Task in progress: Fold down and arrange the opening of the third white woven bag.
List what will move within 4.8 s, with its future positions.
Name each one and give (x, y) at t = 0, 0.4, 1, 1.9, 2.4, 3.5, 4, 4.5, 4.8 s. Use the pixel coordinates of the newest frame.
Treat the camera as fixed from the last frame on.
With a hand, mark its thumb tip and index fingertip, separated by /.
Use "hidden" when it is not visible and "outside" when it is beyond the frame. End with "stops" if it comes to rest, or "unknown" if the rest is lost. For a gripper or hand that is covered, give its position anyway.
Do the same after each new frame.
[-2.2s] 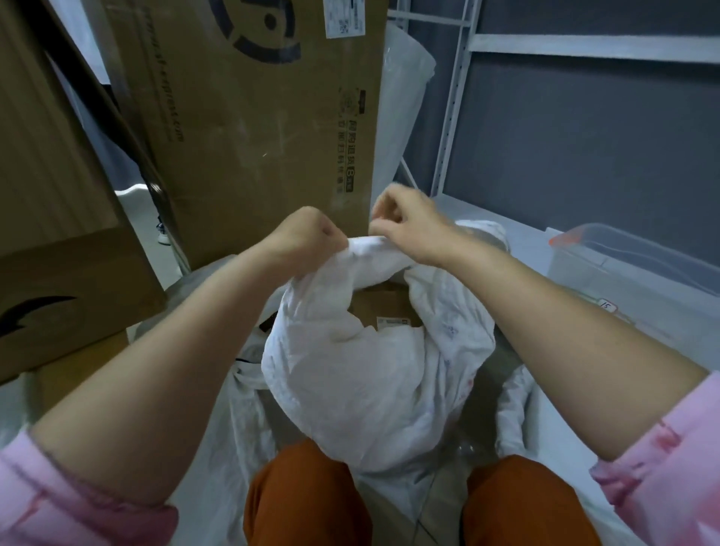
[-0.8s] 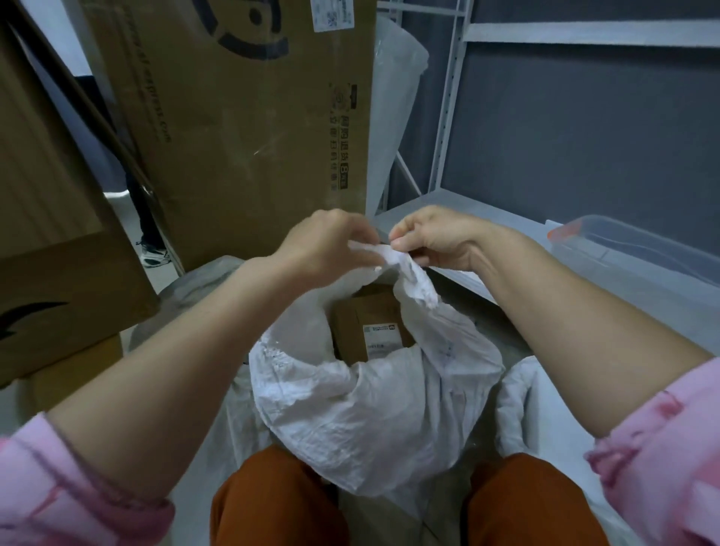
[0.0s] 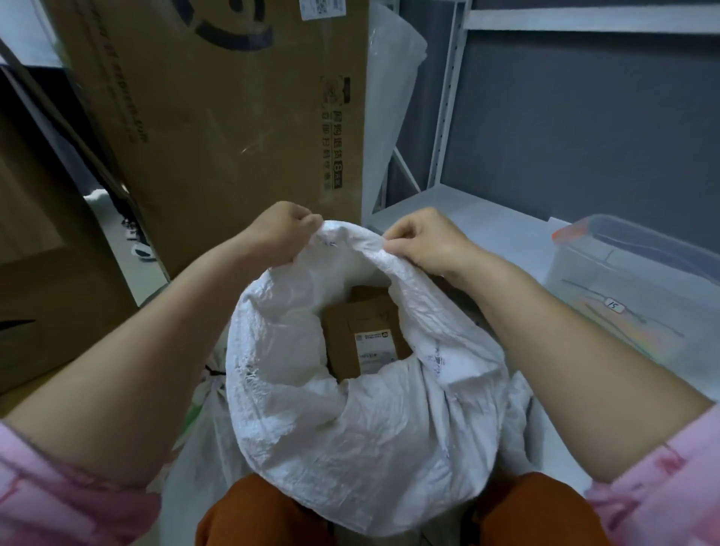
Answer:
white woven bag with red print: (369, 388) (374, 377) (365, 379) (389, 370) (386, 365) (405, 369) (410, 373) stops
left hand: (318, 215)/(314, 237) (360, 226)/(360, 232) (327, 234)/(330, 244) (367, 215)/(389, 194) (400, 217)/(397, 224) (491, 247)/(499, 244) (469, 243)/(459, 246) (502, 243)/(505, 247) (484, 242)/(478, 237)
right hand: (384, 245)/(376, 249) (397, 242)/(399, 234) (368, 254)/(375, 259) (407, 258)/(411, 260) (445, 273)/(464, 269) (480, 273)/(470, 269) (479, 260)/(489, 275) (496, 273)/(485, 267) (491, 272)/(498, 287)

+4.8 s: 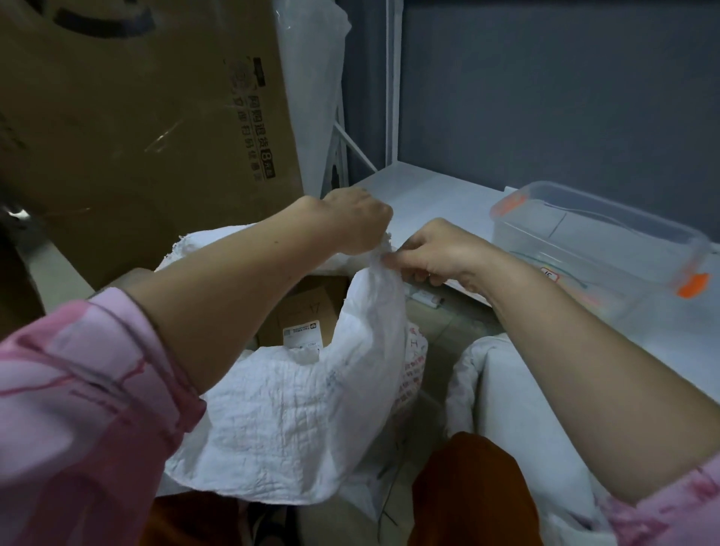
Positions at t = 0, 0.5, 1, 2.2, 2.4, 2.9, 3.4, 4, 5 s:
white woven bag with red print: (309, 371) (328, 357) (328, 358) (324, 371) (323, 370) (316, 374) (320, 360) (312, 370) (323, 373)
left hand: (379, 227)/(377, 221) (422, 245)/(390, 205) (358, 212)/(370, 189) (337, 244)/(326, 206) (348, 218)/(338, 193) (351, 209)/(336, 173) (267, 193)/(281, 176) (305, 244)/(306, 230) (307, 232)/(303, 222)
right hand: (381, 260)/(395, 273) (415, 189)/(419, 195) (378, 191)/(389, 193) (409, 201)/(410, 202) (398, 202)/(409, 210) (337, 212)/(365, 200) (365, 197)/(383, 185) (359, 201)/(355, 219) (324, 261)/(350, 237)

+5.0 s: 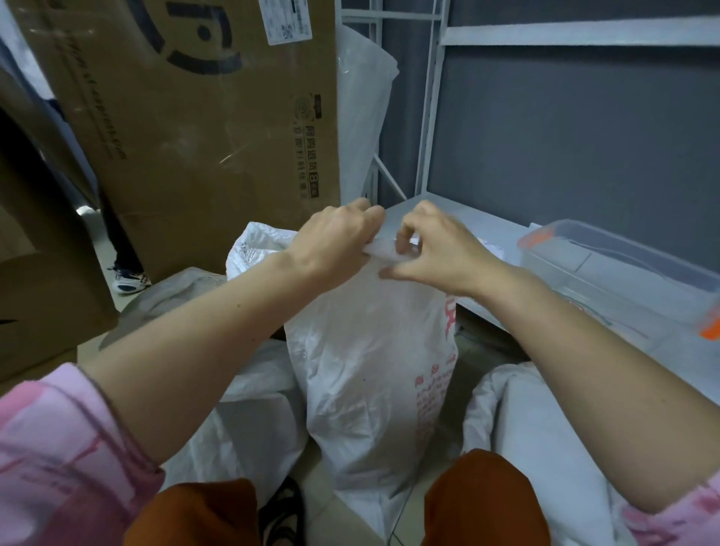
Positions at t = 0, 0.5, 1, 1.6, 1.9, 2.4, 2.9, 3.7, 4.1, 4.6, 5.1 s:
white woven bag with red print: (371, 366) (370, 368) (368, 365) (363, 361) (359, 365) (356, 363) (362, 362) (362, 375) (359, 380) (353, 387) (352, 377)
left hand: (366, 243)/(366, 234) (328, 287)/(335, 245) (329, 252)/(334, 240) (322, 256)/(326, 256) (312, 253)/(308, 234) (289, 257)/(280, 259) (303, 290)/(293, 284) (282, 307)/(283, 300) (275, 294)/(265, 296) (257, 307)/(249, 319) (267, 281)/(277, 296)
right hand: (380, 268)/(404, 250) (419, 250)/(418, 242) (437, 235)/(429, 231) (362, 263)/(366, 246) (382, 270)/(367, 259) (395, 299)/(370, 303) (310, 291)/(328, 284) (284, 311)/(301, 309) (271, 317)/(278, 331) (300, 280)/(297, 281) (311, 247)/(302, 243)

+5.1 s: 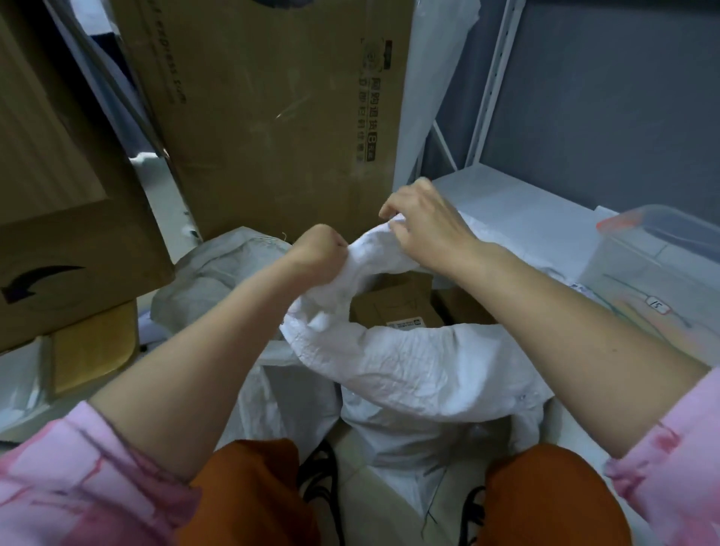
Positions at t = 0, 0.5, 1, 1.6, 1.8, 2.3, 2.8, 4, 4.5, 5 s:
white woven bag with red print: (428, 360) (413, 347) (415, 341) (425, 343) (427, 347) (423, 355) (429, 350) (427, 341) (422, 338) (418, 321)
left hand: (339, 249)/(348, 266) (371, 231)/(356, 215) (354, 229)/(363, 223) (408, 238)/(416, 216) (407, 228)/(408, 225) (389, 217)/(383, 237) (404, 230)/(406, 224) (441, 224)/(436, 215) (442, 209)/(429, 209) (476, 300)/(464, 285)
right hand: (393, 215)/(382, 210) (391, 235)/(386, 235) (412, 233)/(416, 220) (432, 245)/(419, 245) (433, 230)/(431, 232) (440, 242)/(435, 240) (454, 228)/(457, 224) (497, 253)/(514, 253) (476, 257)/(482, 257) (498, 235)/(494, 234)

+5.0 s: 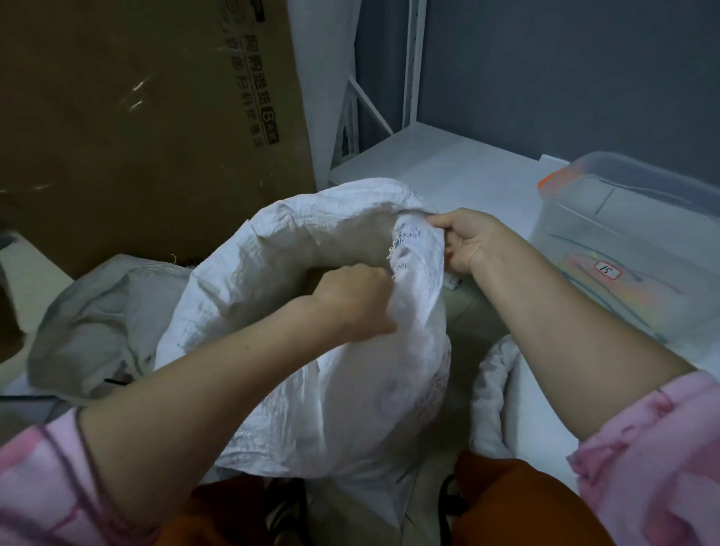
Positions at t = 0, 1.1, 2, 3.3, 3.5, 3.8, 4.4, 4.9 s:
white woven bag with red print: (332, 355) (341, 397) (334, 403) (340, 396) (345, 404) (342, 400) (337, 406) (347, 403)
left hand: (396, 320)/(378, 304) (375, 373)/(361, 344) (373, 359)/(372, 350) (324, 373)/(337, 344) (374, 390)/(353, 394) (355, 387)/(347, 372) (363, 408)/(351, 390) (355, 384)/(348, 369)
right hand: (419, 226)/(414, 227) (442, 311)/(457, 298) (433, 347)/(419, 354) (442, 365)/(421, 366) (445, 365)/(429, 370) (415, 393)/(412, 381) (427, 398)/(406, 393) (362, 396)/(361, 378)

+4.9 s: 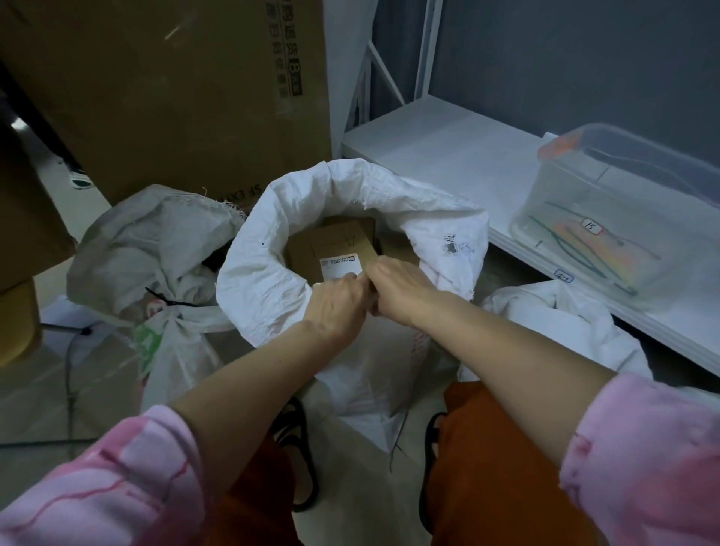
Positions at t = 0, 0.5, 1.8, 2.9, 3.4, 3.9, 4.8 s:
white woven bag with red print: (360, 310) (360, 313) (361, 312) (375, 314) (383, 304) (375, 308) (370, 295)
left hand: (368, 294)/(362, 284) (303, 294)/(292, 315) (256, 294)/(280, 299) (306, 326)/(302, 320) (282, 259)/(276, 267) (285, 273)/(268, 272) (284, 247)/(273, 258)
right hand: (373, 304)/(373, 288) (378, 300)/(369, 287) (404, 297)/(396, 290) (348, 328)/(354, 322) (376, 361)/(355, 347) (326, 233)/(303, 210) (321, 225)/(301, 206)

